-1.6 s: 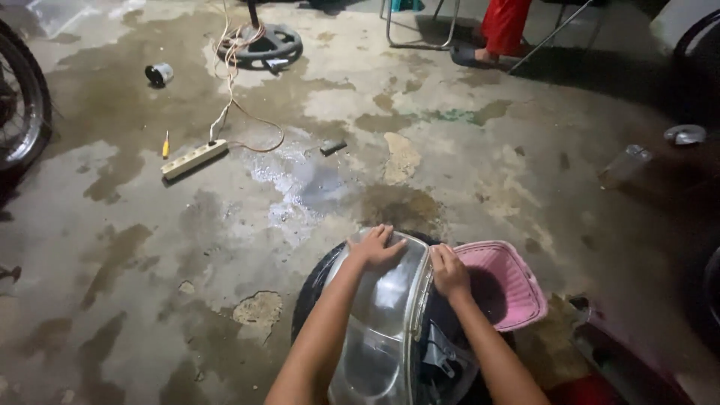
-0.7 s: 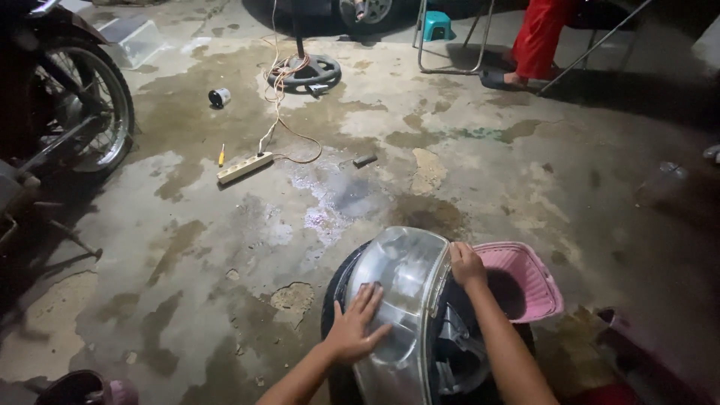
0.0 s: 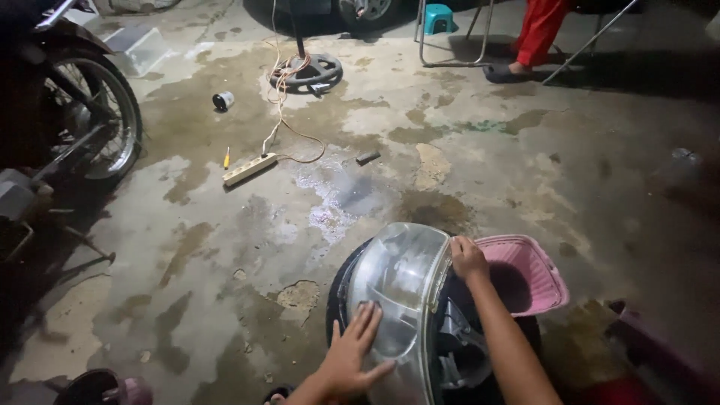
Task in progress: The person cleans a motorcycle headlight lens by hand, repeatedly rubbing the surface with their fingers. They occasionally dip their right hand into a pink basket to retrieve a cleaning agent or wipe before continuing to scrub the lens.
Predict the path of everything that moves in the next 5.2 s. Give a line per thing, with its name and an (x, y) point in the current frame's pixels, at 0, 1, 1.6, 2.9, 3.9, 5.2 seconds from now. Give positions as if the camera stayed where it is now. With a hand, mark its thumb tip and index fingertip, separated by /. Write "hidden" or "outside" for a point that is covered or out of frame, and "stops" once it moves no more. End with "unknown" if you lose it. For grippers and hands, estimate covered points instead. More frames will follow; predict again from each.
small piece of sandpaper: (369, 308) (383, 289) (386, 298) (372, 317) (402, 341) (406, 327)
left hand: (395, 366)/(386, 310) (404, 333)/(393, 289) (410, 340)/(398, 299) (402, 358)/(383, 319) (441, 401)/(415, 346) (439, 393)/(417, 336)

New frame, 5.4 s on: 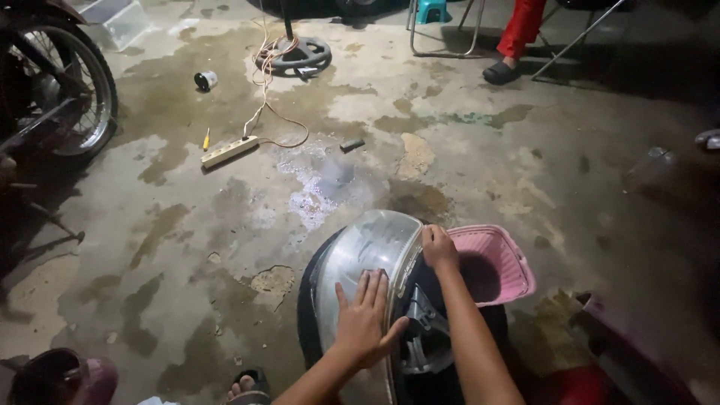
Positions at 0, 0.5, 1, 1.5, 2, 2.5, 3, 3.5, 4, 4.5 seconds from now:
small piece of sandpaper: (375, 276) (374, 285) (374, 286) (374, 288) (368, 294) (371, 293) (372, 285) (374, 281) (377, 289) (375, 331)
left hand: (405, 319)/(383, 277) (406, 333)/(382, 287) (406, 338)/(383, 289) (409, 343)/(382, 293) (405, 349)/(377, 299) (406, 342)/(380, 295) (406, 379)/(376, 320) (410, 339)/(383, 282) (410, 348)/(387, 293) outside/(388, 341)

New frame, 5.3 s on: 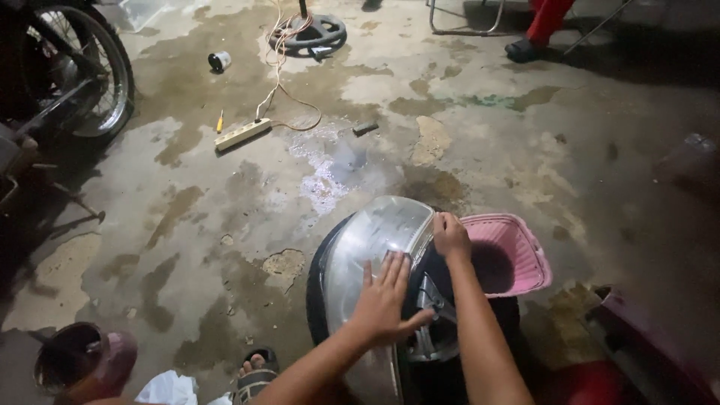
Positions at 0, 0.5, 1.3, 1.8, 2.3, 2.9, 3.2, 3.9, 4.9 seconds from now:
clear headlight assembly: (385, 295) (384, 293) (382, 291) (377, 286) (380, 287) (388, 292) (387, 291) (383, 275) (386, 282)
small piece of sandpaper: (397, 256) (387, 299) (428, 210) hidden hidden (395, 283) (406, 252) hidden hidden
left hand: (430, 311)/(406, 259) (418, 376)/(396, 306) (451, 239)/(435, 214) (454, 219)/(439, 203) (450, 242)/(432, 215) (412, 344)/(406, 293) (423, 291)/(415, 254) (440, 216)/(431, 205) (414, 240)/(405, 217)

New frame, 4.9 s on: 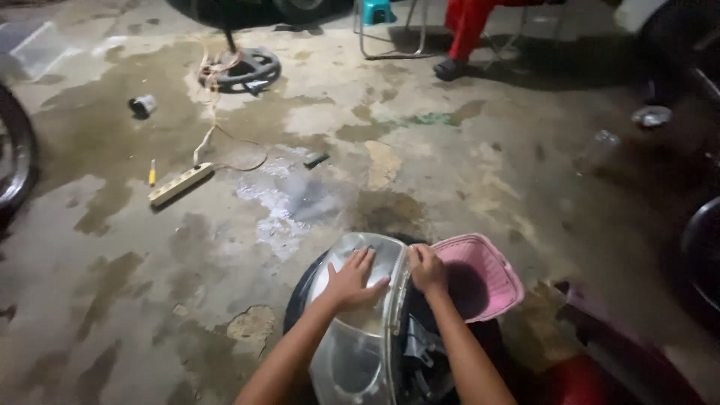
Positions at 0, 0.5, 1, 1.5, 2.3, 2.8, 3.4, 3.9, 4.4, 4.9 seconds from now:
clear headlight assembly: (367, 323) (366, 313) (367, 301) (365, 311) (384, 289) (376, 285) (382, 284) (382, 284) (375, 293) (380, 280)
left hand: (389, 276)/(375, 250) (396, 244)/(380, 230) (372, 307)/(357, 271) (364, 309)/(350, 276) (376, 234)/(369, 223) (349, 319)/(352, 292) (377, 248)/(369, 231) (360, 270)/(348, 250) (340, 349)/(331, 305) (352, 280)/(345, 258)
right hand: (412, 249)/(409, 251) (412, 244)/(409, 249) (415, 248)/(413, 247) (415, 247)/(414, 248) (426, 245)/(422, 243) (432, 250)/(427, 247) (431, 250)/(426, 247) (431, 248)/(430, 245) (429, 250)/(428, 247) (432, 251)/(430, 251)

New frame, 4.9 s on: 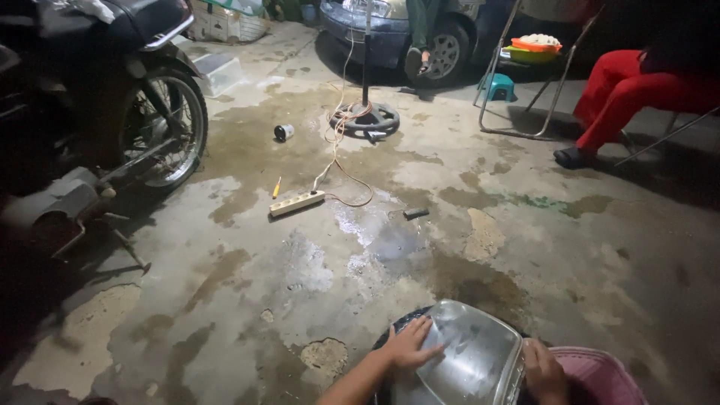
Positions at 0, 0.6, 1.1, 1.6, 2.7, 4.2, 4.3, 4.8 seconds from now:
clear headlight assembly: (464, 358) (465, 366) (454, 371) (455, 369) (468, 372) outside outside outside
left hand: (440, 348)/(430, 321) (470, 311)/(450, 295) (452, 341)/(439, 313) outside/(399, 377) (476, 313)/(457, 294) (503, 324)/(481, 305) (498, 337)/(479, 311) outside
right hand: (529, 346)/(524, 345) (528, 344)/(520, 342) (526, 341)/(519, 342) (523, 339)/(521, 334) (529, 339)/(522, 337) (514, 335)/(510, 342) (514, 335)/(509, 341) (511, 337)/(508, 337)

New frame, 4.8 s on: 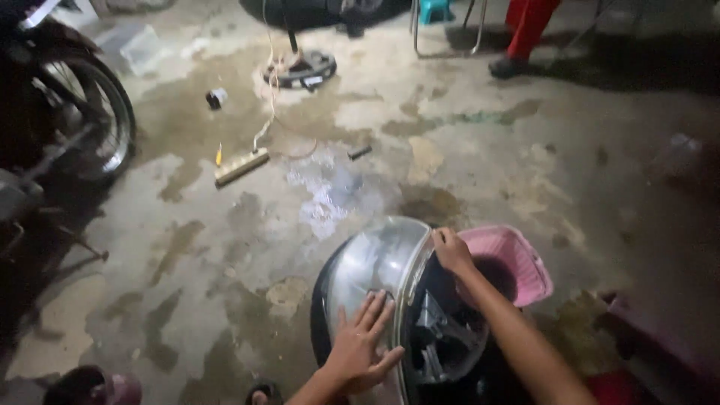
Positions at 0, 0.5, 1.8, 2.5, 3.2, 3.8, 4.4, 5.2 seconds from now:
clear headlight assembly: (382, 312) (370, 292) (380, 289) (380, 295) stops
small piece of sandpaper: (379, 297) hidden hidden (396, 249) (386, 272) (388, 260) (379, 311) (396, 252)
left hand: (400, 351)/(391, 304) (422, 250)/(409, 227) (432, 232)/(424, 216) (415, 288)/(412, 256) (411, 319)/(398, 276) (418, 303)/(399, 261) (388, 338)/(391, 316) (425, 293)/(403, 254)
right hand: (436, 232)/(437, 234) (467, 271)/(476, 272) (445, 225)/(444, 219) (441, 225)/(438, 222) (430, 232)/(433, 227) stops

